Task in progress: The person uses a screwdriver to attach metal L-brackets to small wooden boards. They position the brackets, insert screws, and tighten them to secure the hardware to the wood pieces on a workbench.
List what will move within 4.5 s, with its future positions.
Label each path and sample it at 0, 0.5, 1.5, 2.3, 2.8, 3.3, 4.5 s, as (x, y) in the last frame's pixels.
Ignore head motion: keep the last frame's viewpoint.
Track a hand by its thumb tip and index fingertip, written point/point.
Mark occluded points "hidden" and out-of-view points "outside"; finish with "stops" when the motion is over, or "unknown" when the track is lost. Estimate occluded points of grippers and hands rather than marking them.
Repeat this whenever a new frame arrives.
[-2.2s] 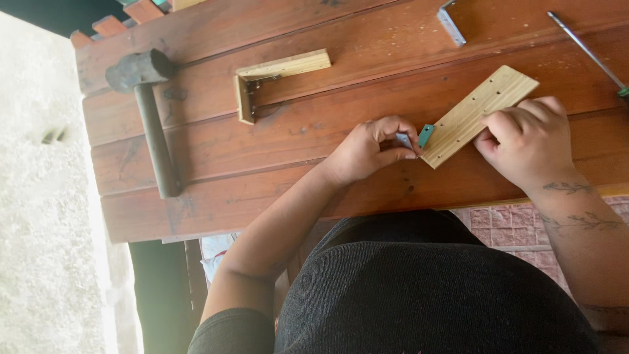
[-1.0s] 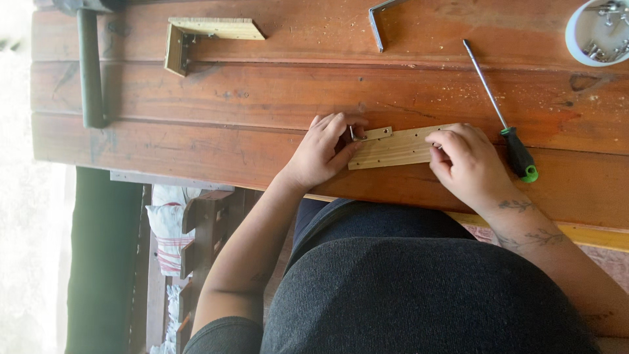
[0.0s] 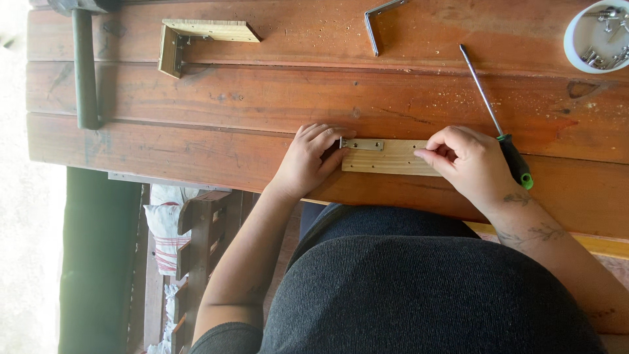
long drilled wooden board: (397, 157) (415, 154) (434, 151) (433, 129) (411, 137) stops
metal L-bracket: (352, 144) (366, 148) (368, 150) (368, 132) stops
left hand: (347, 149)/(351, 135) (364, 155)/(364, 141) (365, 159)/(363, 145) (360, 142)/(362, 128) (363, 142)/(365, 128) stops
right hand: (418, 153)/(431, 151) (426, 145)/(448, 143) (413, 175)/(405, 175) (414, 155)/(410, 145) (423, 154)/(418, 151) (406, 128)/(405, 126) (396, 127)/(397, 124)

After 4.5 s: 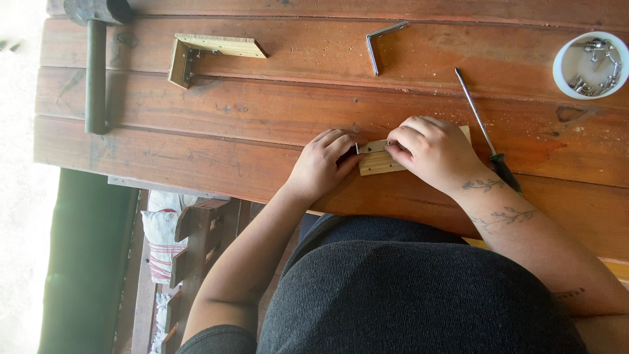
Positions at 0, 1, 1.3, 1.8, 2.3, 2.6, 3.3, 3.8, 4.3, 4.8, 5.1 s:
black and green screwdriver: (494, 153) (493, 155) (508, 151) (499, 139) (431, 133) (426, 132) (404, 124) (390, 130) (410, 140) (396, 166) (417, 151)
right hand: (394, 144)/(395, 141) (489, 182)/(506, 156) (517, 176)/(532, 161) (543, 152)/(592, 116) (475, 135)/(473, 98) (474, 138)/(472, 101) (415, 130)/(422, 95) (395, 139)/(389, 109) (399, 143)/(417, 113) (373, 139)/(395, 119) (418, 138)/(422, 105)

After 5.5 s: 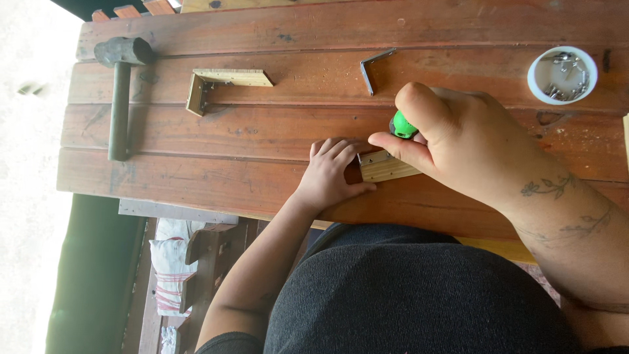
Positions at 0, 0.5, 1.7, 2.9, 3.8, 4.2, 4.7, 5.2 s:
black and green screwdriver: (400, 128) (410, 143) (404, 140) (410, 149) (400, 153) (403, 158) (419, 156) (388, 160)
left hand: (377, 189)/(368, 146) (371, 196)/(364, 163) (374, 194)/(365, 165) (365, 167)/(367, 163) (372, 193)/(367, 163) stops
right hand: (379, 141)/(425, 118) (389, 155)/(399, 115) (404, 141)/(413, 124) (456, 149)/(438, 169) (458, 147)/(439, 151) (433, 165)/(451, 180) (443, 163)/(457, 168) (439, 143)/(432, 165)

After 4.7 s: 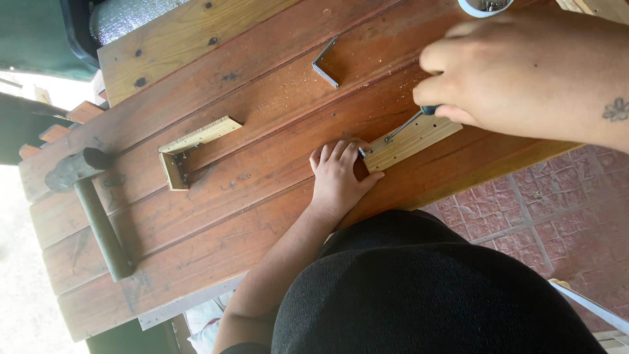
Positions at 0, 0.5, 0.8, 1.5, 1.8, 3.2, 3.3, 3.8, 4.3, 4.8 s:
black and green screwdriver: (423, 112) (396, 131) (409, 122) (410, 99) (422, 107) (413, 104) (412, 103) (439, 118) (429, 130) (426, 126)
left hand: (381, 174)/(368, 150) (382, 173)/(367, 149) (380, 166)/(367, 148) (371, 158)/(368, 151) (377, 166)/(368, 148) (370, 157)/(371, 147) stops
right hand: (448, 106)/(464, 104) (436, 91)/(440, 113) (397, 91)/(392, 78) (417, 63)/(411, 72) (427, 90)/(418, 76) (426, 100)/(392, 90) (422, 99)/(389, 95) (472, 121)/(448, 99) (441, 135)/(476, 118) (452, 133)/(463, 118)

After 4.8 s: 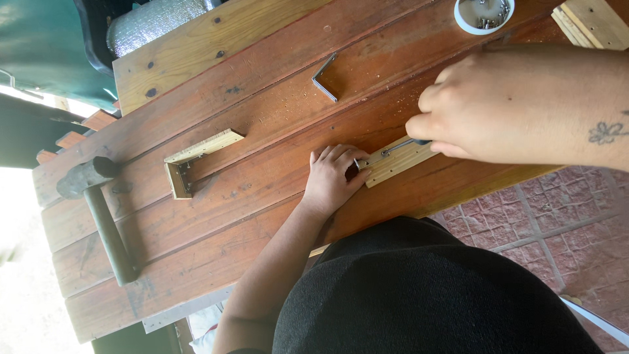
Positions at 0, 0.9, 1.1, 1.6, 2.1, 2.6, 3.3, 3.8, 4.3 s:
black and green screwdriver: (417, 140) (443, 112) (473, 65) (462, 108) stops
small silver screw: hidden hidden hidden hidden hidden hidden (451, 52) (376, 153) (365, 158)
left hand: (369, 169)/(367, 159) (372, 178)/(364, 153) (366, 171)/(363, 162) (367, 168)/(362, 163) (374, 175)/(362, 159) (372, 170)/(359, 162) (370, 166)/(356, 159) stops
right hand: (442, 147)/(452, 133) (471, 112)/(463, 102) (503, 79)/(495, 50) (477, 124)/(481, 107) (511, 34)/(512, 28) (476, 3)/(478, 2) (448, 58)/(449, 51) (381, 147)/(375, 149) (370, 153)/(369, 155)

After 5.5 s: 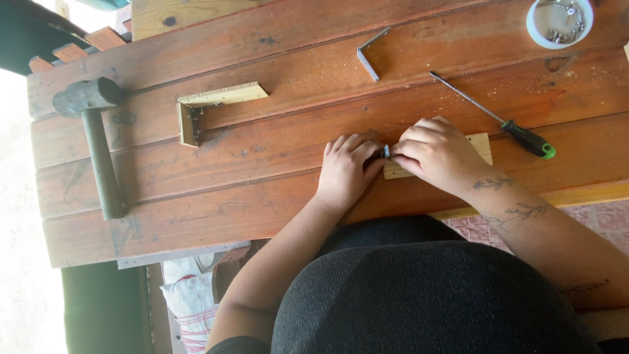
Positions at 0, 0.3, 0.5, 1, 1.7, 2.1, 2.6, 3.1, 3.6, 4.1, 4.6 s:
right hand: (396, 155)/(400, 152) (398, 154)/(398, 151) (397, 154)/(396, 152) (395, 156)/(400, 155) (401, 153)/(405, 160) (401, 156)/(402, 155) (406, 148)/(402, 146) (400, 150)/(399, 149) stops

